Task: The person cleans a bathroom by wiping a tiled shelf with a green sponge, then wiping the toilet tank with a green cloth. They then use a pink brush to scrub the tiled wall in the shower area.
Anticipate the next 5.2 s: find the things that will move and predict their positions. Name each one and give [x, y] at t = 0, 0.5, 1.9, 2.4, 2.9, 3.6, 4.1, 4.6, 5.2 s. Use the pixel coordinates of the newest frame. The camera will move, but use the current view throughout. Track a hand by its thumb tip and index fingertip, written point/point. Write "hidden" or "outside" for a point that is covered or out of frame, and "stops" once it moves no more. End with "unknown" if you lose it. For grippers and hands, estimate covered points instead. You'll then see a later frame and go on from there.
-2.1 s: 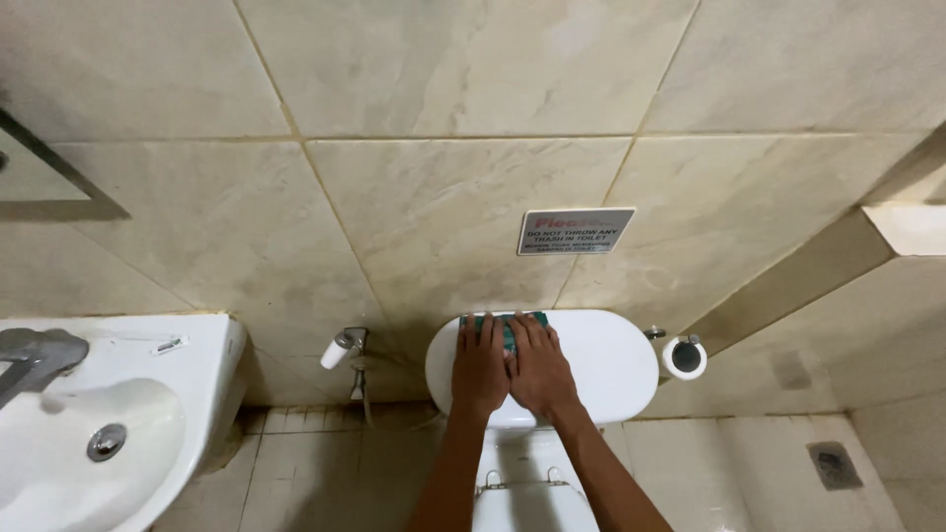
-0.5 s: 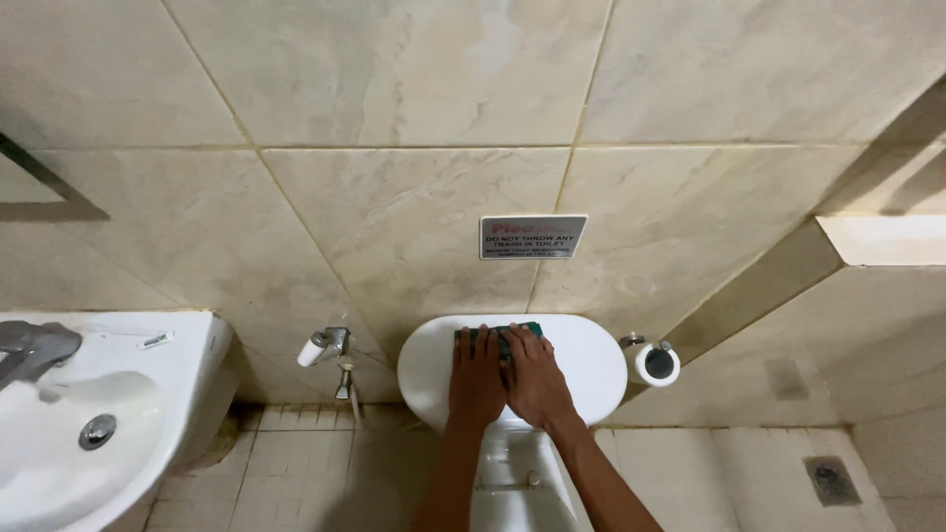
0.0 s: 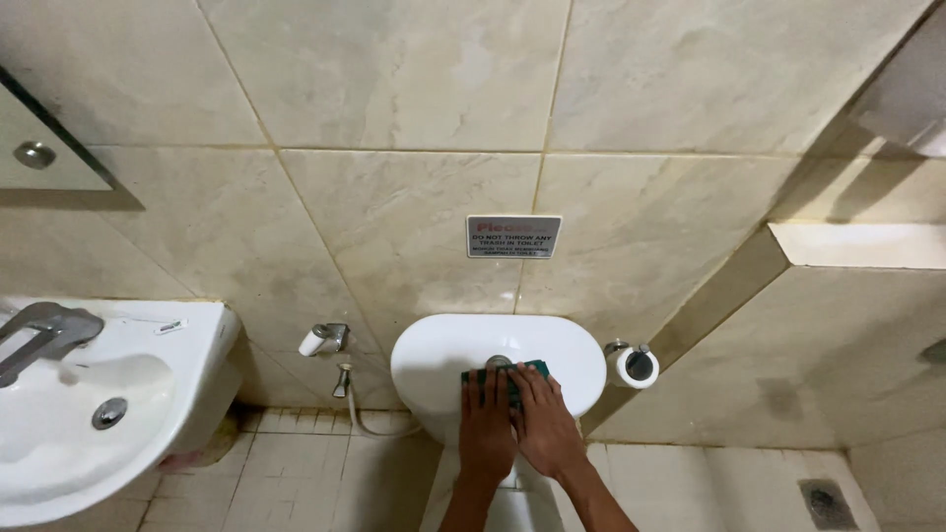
green checked cloth: [507, 386] [510, 391] [537, 379] [548, 373] [552, 368] [551, 358] [550, 362] [560, 395] [566, 368]
left hand: [512, 412]/[499, 371] [517, 415]/[504, 377] [538, 405]/[531, 366] [545, 394]/[541, 360] [554, 392]/[544, 357] [553, 380]/[542, 348] [552, 383]/[540, 351] [560, 420]/[551, 381] [567, 390]/[557, 357]
right hand: [513, 412]/[516, 371] [517, 416]/[517, 377] [536, 401]/[545, 365] [550, 395]/[556, 361] [556, 391]/[560, 356] [557, 380]/[559, 347] [554, 384]/[558, 351] [562, 419]/[567, 382] [569, 391]/[576, 358]

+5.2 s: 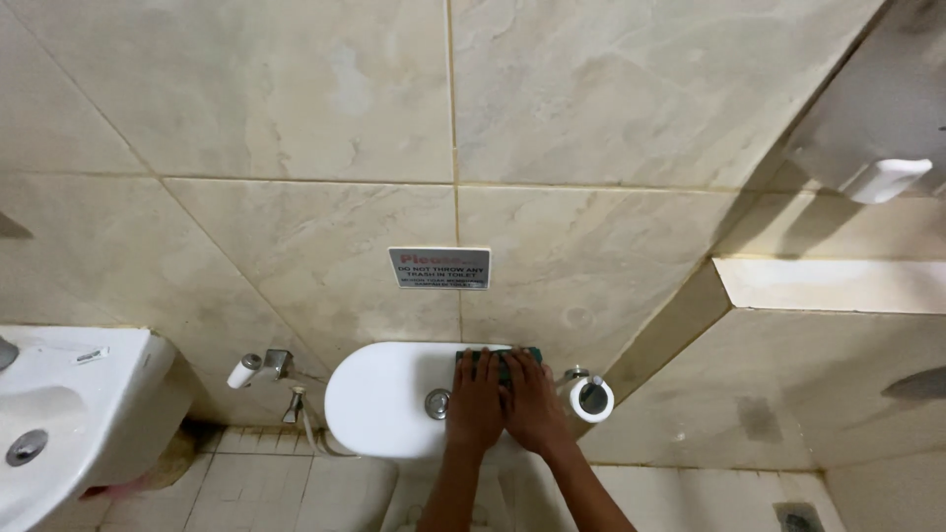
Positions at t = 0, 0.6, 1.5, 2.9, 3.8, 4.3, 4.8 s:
green checked cloth: [500, 366] [505, 404] [504, 382] [501, 386] [502, 362] [493, 391] [479, 360]
left hand: [501, 388]/[493, 355] [502, 430]/[497, 389] [505, 404]/[497, 368] [502, 409]/[493, 373] [505, 385]/[494, 350] [489, 421]/[484, 377] [480, 387]/[469, 348]
right hand: [502, 389]/[510, 356] [504, 430]/[511, 390] [506, 404]/[511, 369] [502, 410]/[508, 374] [503, 384]/[510, 351] [494, 421]/[502, 377] [485, 385]/[495, 344]

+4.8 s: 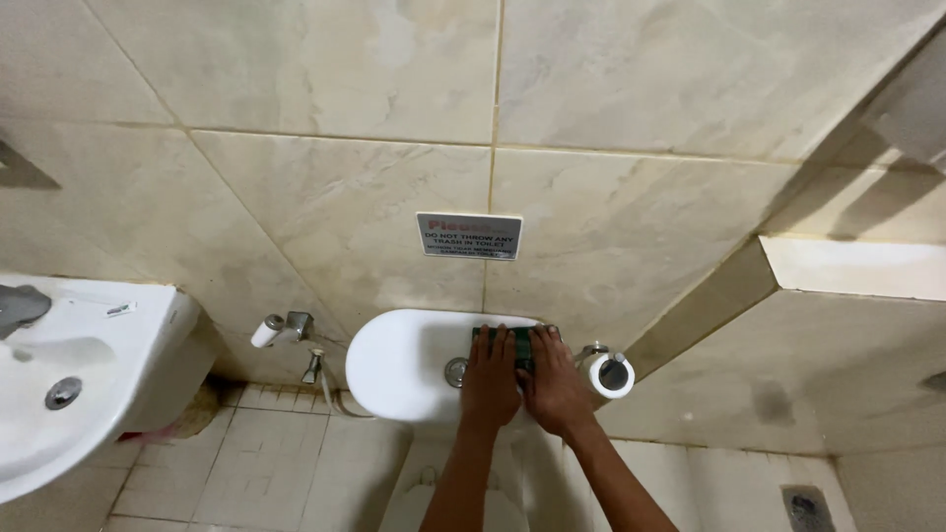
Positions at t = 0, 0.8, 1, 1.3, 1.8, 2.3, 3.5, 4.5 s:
green checked cloth: [517, 346] [517, 371] [520, 393] [519, 382] [517, 334] [509, 370] [508, 360] [506, 321]
left hand: [515, 373]/[508, 332] [512, 399]/[508, 357] [513, 422]/[511, 378] [514, 412]/[510, 369] [518, 357]/[507, 319] [508, 395]/[500, 357] [510, 383]/[500, 348] [507, 341]/[499, 307]
right hand: [521, 370]/[535, 332] [520, 397]/[533, 357] [521, 420]/[535, 378] [522, 409]/[533, 369] [520, 357]/[533, 321] [512, 393]/[525, 356] [512, 386]/[527, 349] [509, 343]/[523, 308]

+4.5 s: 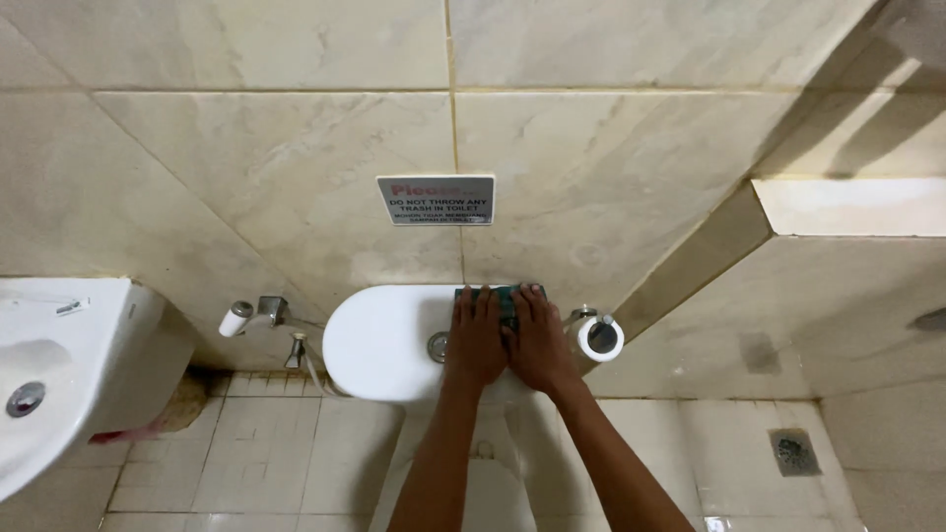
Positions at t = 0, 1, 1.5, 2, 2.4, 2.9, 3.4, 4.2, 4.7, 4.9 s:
green checked cloth: [501, 306] [510, 338] [518, 323] [516, 330] [497, 358] [492, 326] [492, 327] [496, 350] [490, 316] [489, 324]
left hand: [504, 327]/[492, 293] [508, 366]/[500, 326] [521, 346]/[508, 309] [516, 354]/[505, 316] [498, 388]/[488, 344] [499, 351]/[483, 313] [497, 351]/[482, 313] [500, 373]/[487, 335] [495, 339]/[481, 303] [494, 346]/[479, 311]
right hand: [506, 328]/[517, 292] [515, 365]/[525, 323] [520, 347]/[536, 308] [518, 358]/[529, 318] [502, 386]/[509, 346] [497, 353]/[503, 314] [500, 352]/[504, 317] [502, 373]/[506, 337] [495, 340]/[500, 303] [495, 350]/[497, 313]

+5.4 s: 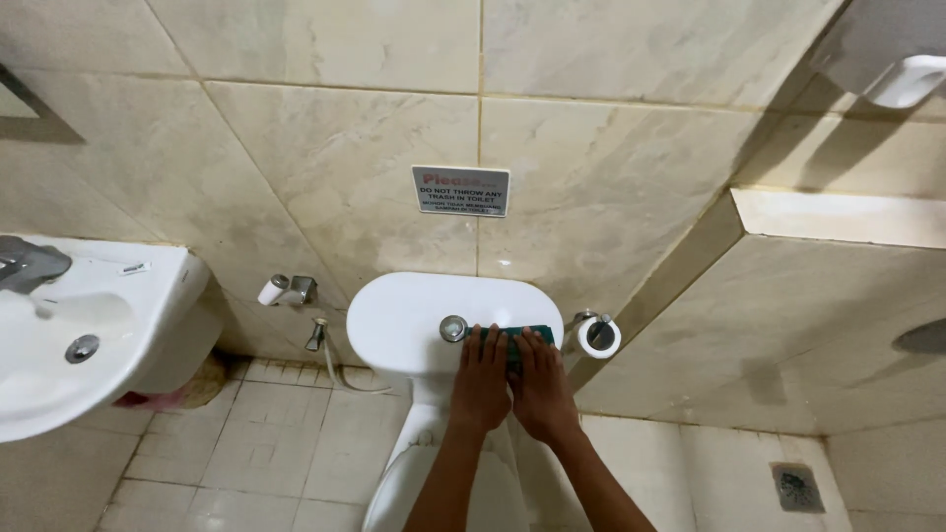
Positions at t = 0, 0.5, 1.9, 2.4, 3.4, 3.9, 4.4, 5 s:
green checked cloth: [510, 347] [522, 304] [520, 324] [474, 438] hidden hidden hidden hidden
left hand: [501, 379]/[502, 333] [517, 333]/[508, 298] [506, 355]/[511, 315] [485, 414]/[496, 368] [766, 468]/[862, 425] outside outside outside
right hand: [511, 372]/[521, 337] [518, 336]/[529, 301] [528, 351]/[530, 319] [506, 425]/[510, 387] outside outside outside outside

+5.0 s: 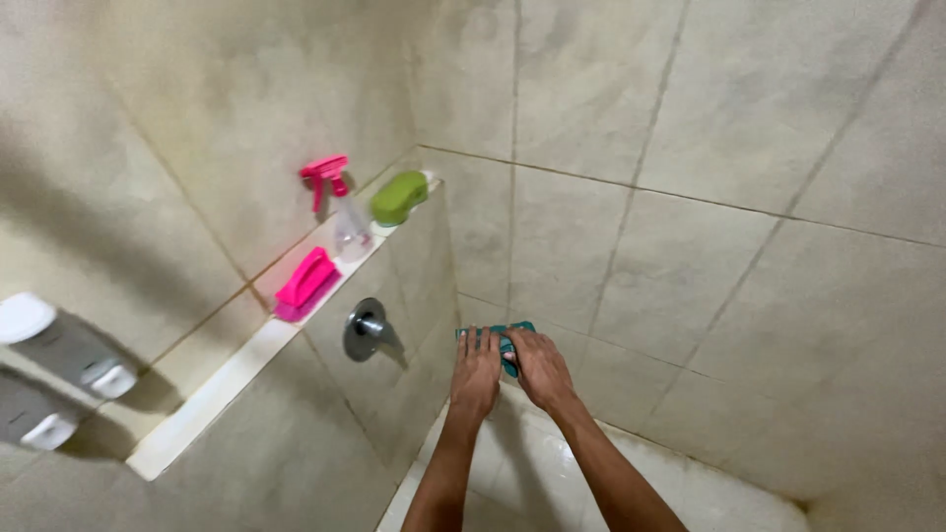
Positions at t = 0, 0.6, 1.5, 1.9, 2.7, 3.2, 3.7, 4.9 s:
green checked cloth: [500, 344] [376, 357] [376, 362] [370, 356] [392, 332] [419, 296] stops
pink scrub brush: [307, 285] [307, 285] [307, 285] [307, 285] [307, 285] [414, 276] [439, 263] [474, 278]
left hand: [487, 368]/[492, 333] [367, 385]/[356, 353] [382, 387]/[354, 366] [362, 385]/[343, 359] [374, 367]/[348, 338] [412, 309]/[392, 285] [432, 295]/[417, 268] [453, 291]/[446, 266]
right hand: [507, 353]/[506, 333] [385, 362]/[372, 346] [382, 375]/[364, 357] [371, 369]/[354, 354] [378, 354]/[361, 328] [417, 296]/[404, 273] [447, 276]/[436, 254] [474, 278]/[464, 266]

